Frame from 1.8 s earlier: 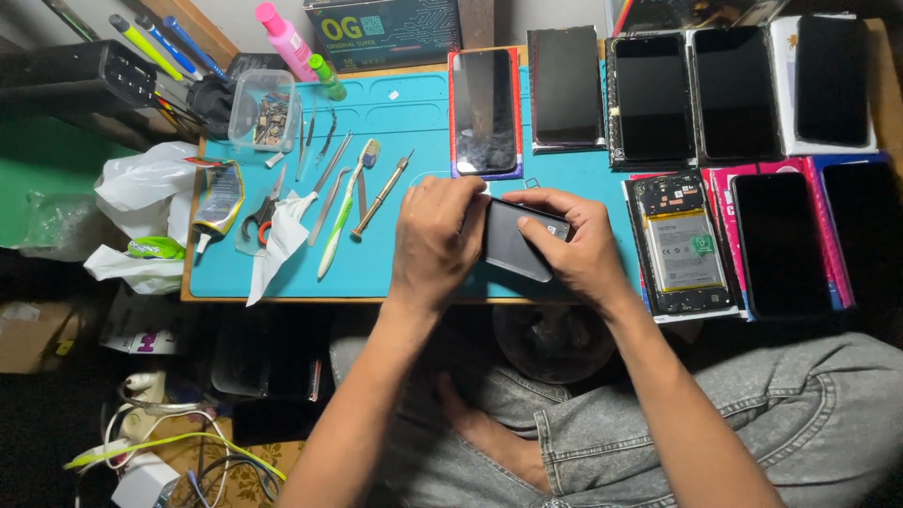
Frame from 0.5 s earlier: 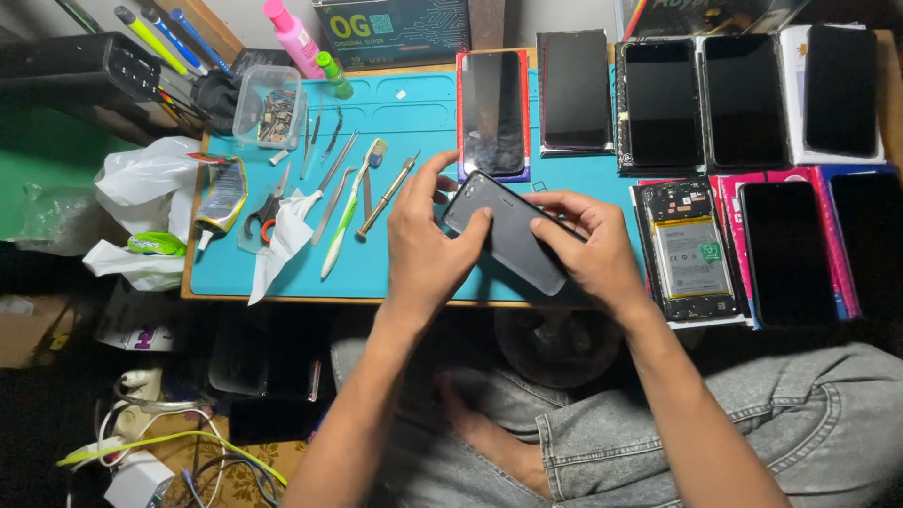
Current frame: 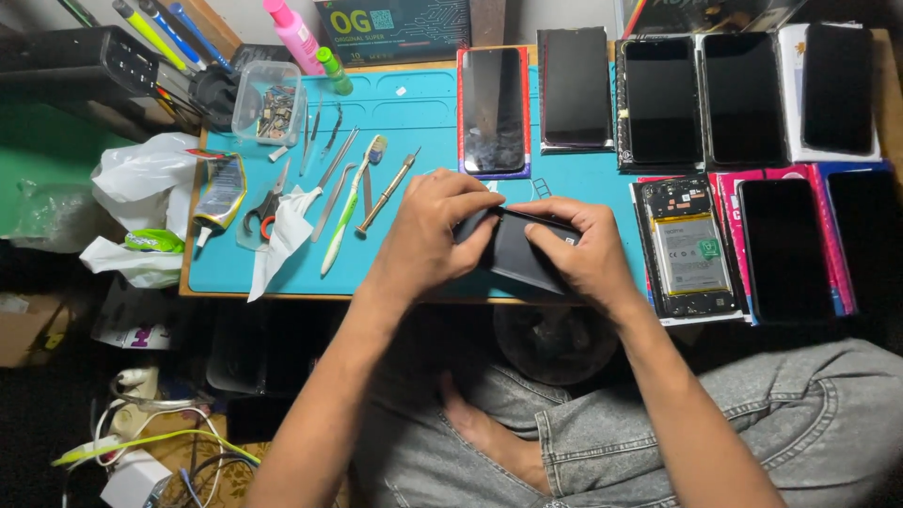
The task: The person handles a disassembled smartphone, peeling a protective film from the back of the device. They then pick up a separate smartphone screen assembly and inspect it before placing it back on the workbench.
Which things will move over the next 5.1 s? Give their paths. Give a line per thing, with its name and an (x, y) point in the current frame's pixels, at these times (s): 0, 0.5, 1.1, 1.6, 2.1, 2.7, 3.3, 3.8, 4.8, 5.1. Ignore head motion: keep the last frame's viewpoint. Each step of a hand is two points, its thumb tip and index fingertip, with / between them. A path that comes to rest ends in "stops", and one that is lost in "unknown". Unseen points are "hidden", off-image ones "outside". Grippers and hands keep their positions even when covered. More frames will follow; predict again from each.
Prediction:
dark grey phone back cover: (518, 247) (519, 248) (516, 251) (520, 251) (518, 253) (520, 254) (520, 254) (521, 255) (511, 259) (498, 253)
left hand: (495, 220)/(503, 205) (496, 218)/(502, 208) (493, 224)/(501, 214) (503, 222)/(497, 217) (494, 223)/(500, 213) (501, 232)/(496, 222) (496, 226)/(499, 217) (501, 228)/(498, 224) (500, 212)/(496, 209) (520, 220)/(502, 168)
right hand: (528, 225)/(510, 207) (530, 227)/(509, 210) (528, 231)/(506, 214) (529, 232)/(508, 214) (528, 233)/(506, 216) (529, 235)/(507, 218) (530, 235)/(508, 219) (530, 238)/(508, 223) (525, 248)/(513, 226) (510, 268)/(518, 214)

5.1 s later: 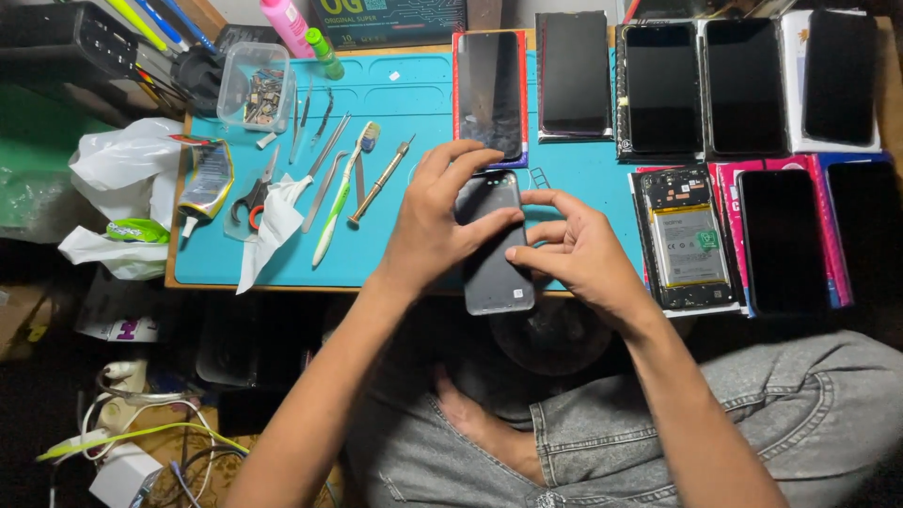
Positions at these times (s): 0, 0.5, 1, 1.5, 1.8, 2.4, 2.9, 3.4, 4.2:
left hand: (518, 208)/(500, 154) (518, 212)/(502, 148) (520, 221)/(504, 162) (518, 227)/(504, 162) (487, 208)/(485, 149) (472, 211)/(474, 188) (481, 209)/(470, 173) (526, 224)/(489, 141) (524, 207)/(500, 137)
right hand: (507, 258)/(515, 202) (515, 242)/(527, 182) (512, 244)/(528, 177) (512, 240)/(531, 174) (515, 245)/(532, 174) stops

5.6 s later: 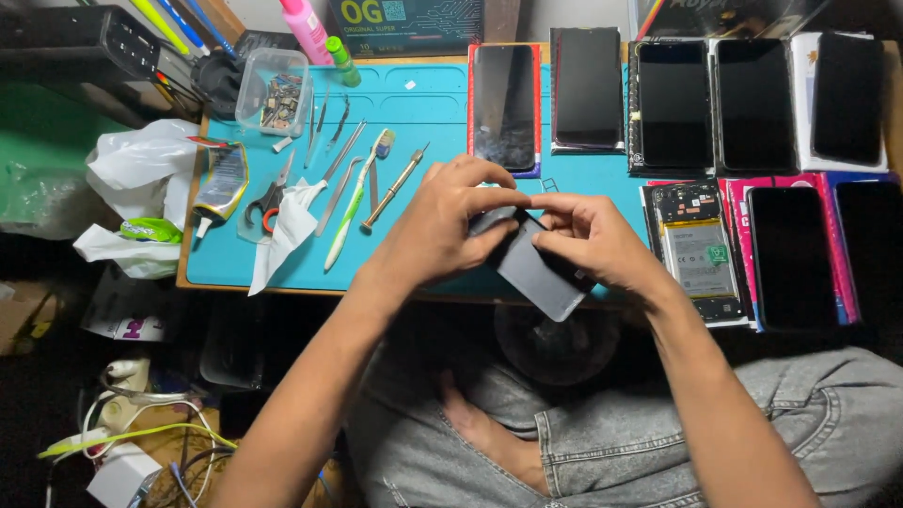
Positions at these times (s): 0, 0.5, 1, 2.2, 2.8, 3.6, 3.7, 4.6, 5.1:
dark grey phone back cover: (525, 260) (528, 266) (528, 268) (533, 283) (518, 275) (511, 239) stops
left hand: (514, 226)/(523, 206) (526, 231)/(523, 221) (517, 229)/(524, 221) (519, 240)/(516, 232) (527, 227)/(531, 199) (525, 219)/(507, 144) (508, 219)/(492, 149) (535, 228)/(505, 145) (504, 234)/(491, 162)
right hand: (540, 240)/(518, 204) (528, 250)/(509, 224) (536, 252)/(512, 216) (534, 258)/(508, 203) (526, 262)/(515, 202) (527, 246)/(542, 191) (529, 247)/(545, 187) (531, 250)/(546, 179) (533, 234)/(552, 181)

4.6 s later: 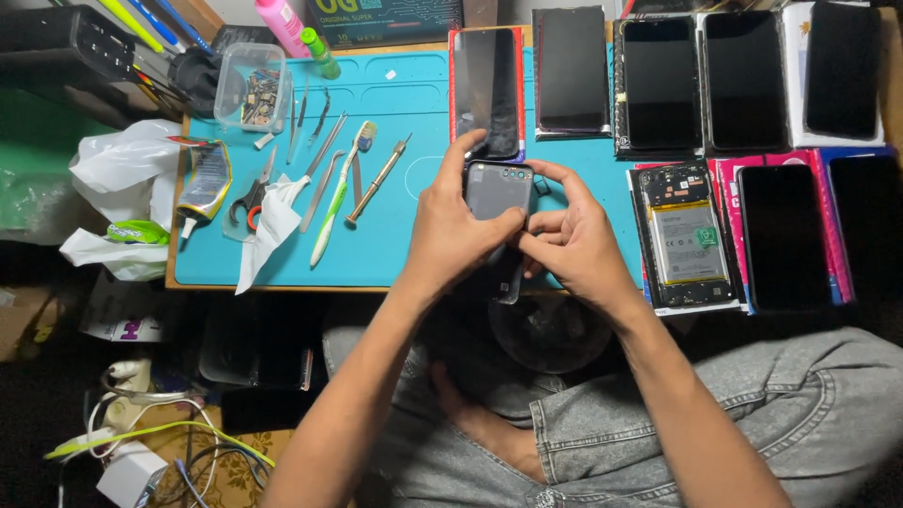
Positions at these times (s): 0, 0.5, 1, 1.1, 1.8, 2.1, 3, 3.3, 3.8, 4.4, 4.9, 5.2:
left hand: (516, 217)/(484, 134) (486, 225)/(471, 152) (466, 216)/(471, 169) (463, 215)/(472, 177) (472, 216)/(472, 185) (459, 207)/(469, 183) (462, 214)/(466, 188) (458, 212)/(464, 188) (458, 211)/(468, 190) (456, 217)/(462, 193) (483, 215)/(452, 158) (508, 223)/(460, 133)
right hand: (515, 239)/(529, 166) (516, 224)/(534, 169) (537, 225)/(545, 174) (540, 226)/(547, 175) (529, 223)/(538, 171) (525, 223)/(537, 172) (516, 227)/(527, 173) (518, 230)/(526, 174) (523, 228)/(531, 174) (520, 225)/(524, 175) (505, 241)/(522, 175) (507, 239)/(522, 175)

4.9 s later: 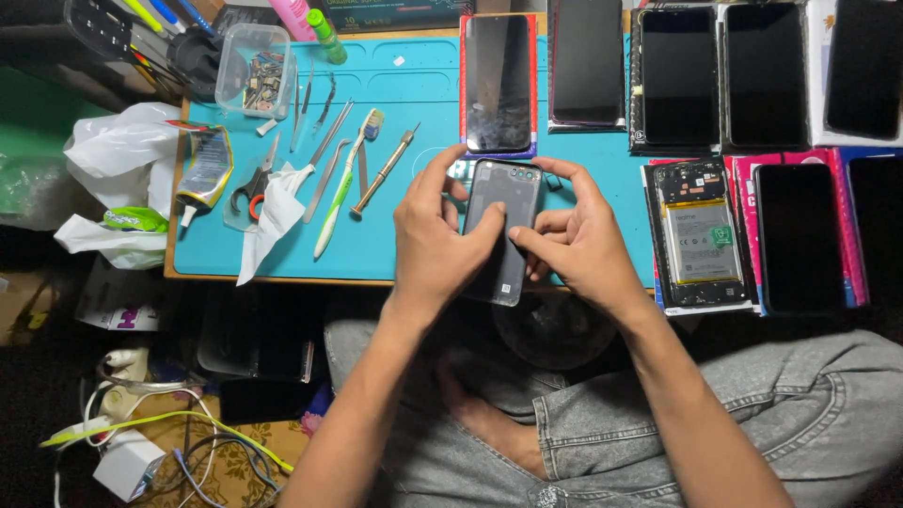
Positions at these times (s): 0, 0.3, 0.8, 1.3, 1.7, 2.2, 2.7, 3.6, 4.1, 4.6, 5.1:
smartphone body with screen and exposed battery: (698, 234) (698, 234) (698, 234) (698, 234) (698, 234) (698, 234) (698, 234) (710, 232) (748, 168) (423, 207) (428, 211)
left hand: (495, 209)/(464, 149) (520, 217)/(473, 122) (524, 222)/(479, 127) (526, 224)/(481, 127) (524, 222)/(481, 125) (521, 217)/(477, 123) (671, 259)/(683, 173) (686, 228)/(684, 169) (739, 151)/(735, 111) (380, 203)/(449, 184) (413, 231)/(415, 193)

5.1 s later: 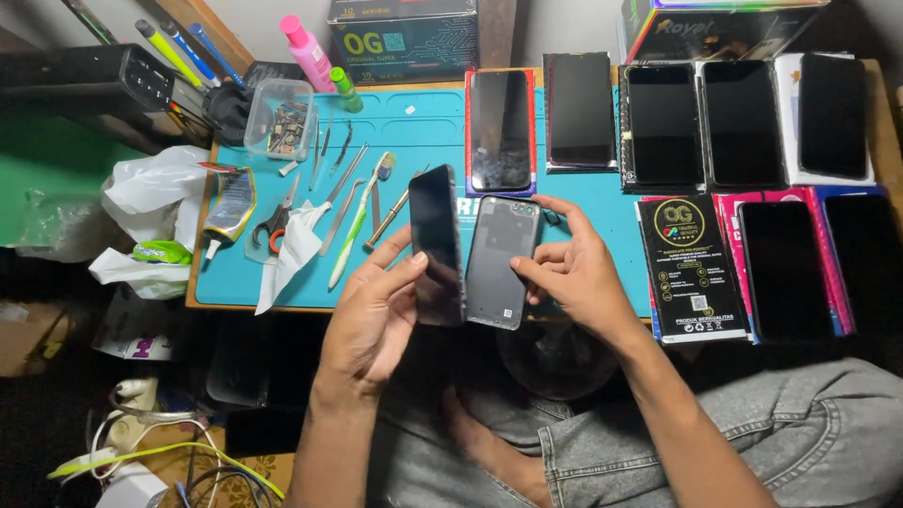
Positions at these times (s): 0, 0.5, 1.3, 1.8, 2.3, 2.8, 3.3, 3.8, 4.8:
dark grey phone back cover: (499, 262) (509, 262) (517, 267) (521, 267) (525, 264) (526, 263) (527, 260) (527, 262) (531, 255)
smartphone body with screen and exposed battery: (437, 246) (466, 256) (486, 257) (492, 257) (496, 257) (498, 257) (496, 256) (498, 258) (505, 253)
left hand: (424, 264)/(425, 229) (458, 260)/(449, 223) (473, 261)/(465, 224) (476, 261)/(468, 225) (481, 261)/(475, 225) (477, 259)/(472, 226) (477, 257)/(471, 224) (479, 258)/(472, 224) (534, 295)/(472, 224)

